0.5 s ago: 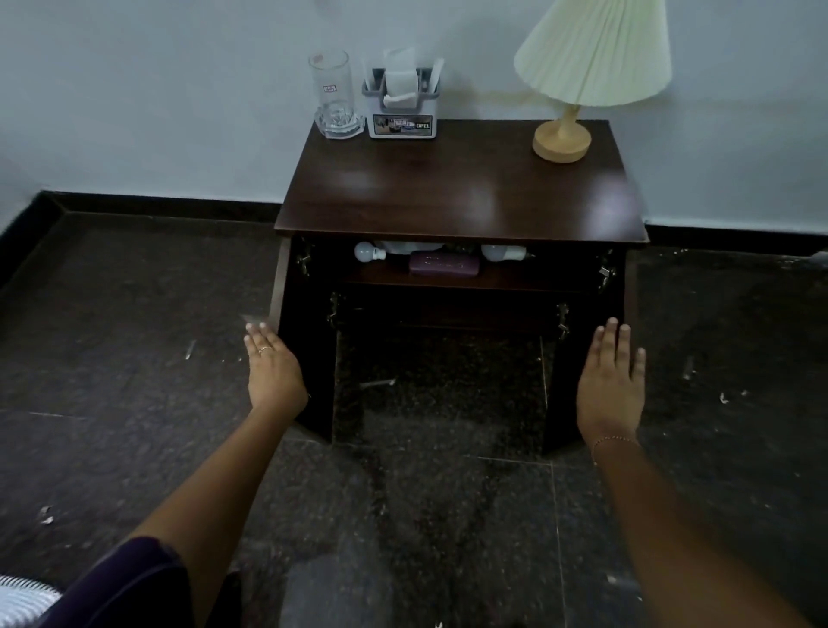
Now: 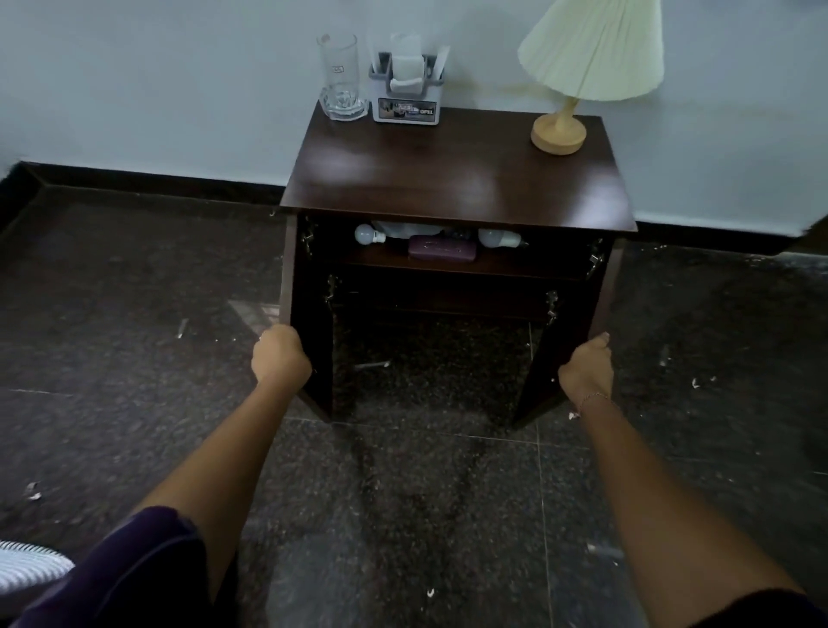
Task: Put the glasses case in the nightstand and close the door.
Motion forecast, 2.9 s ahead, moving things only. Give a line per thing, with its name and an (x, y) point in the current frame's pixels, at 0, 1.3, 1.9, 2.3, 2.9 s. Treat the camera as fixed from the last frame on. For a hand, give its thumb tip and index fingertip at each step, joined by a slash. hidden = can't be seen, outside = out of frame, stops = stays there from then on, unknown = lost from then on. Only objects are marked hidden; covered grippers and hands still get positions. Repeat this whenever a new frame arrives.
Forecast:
dark wooden nightstand door: (301, 315) (345, 290) (361, 263) (366, 248) (369, 239)
dark wooden nightstand door: (574, 329) (564, 303) (547, 278) (538, 258) (542, 254)
left hand: (292, 362)/(282, 350) (400, 316)/(382, 322) (434, 280)/(416, 300) (446, 256)/(432, 275) (447, 243)/(433, 267)
right hand: (569, 370)/(613, 336) (513, 331)/(538, 333) (473, 293)/(491, 314) (465, 267)/(469, 280) (476, 272)/(472, 269)

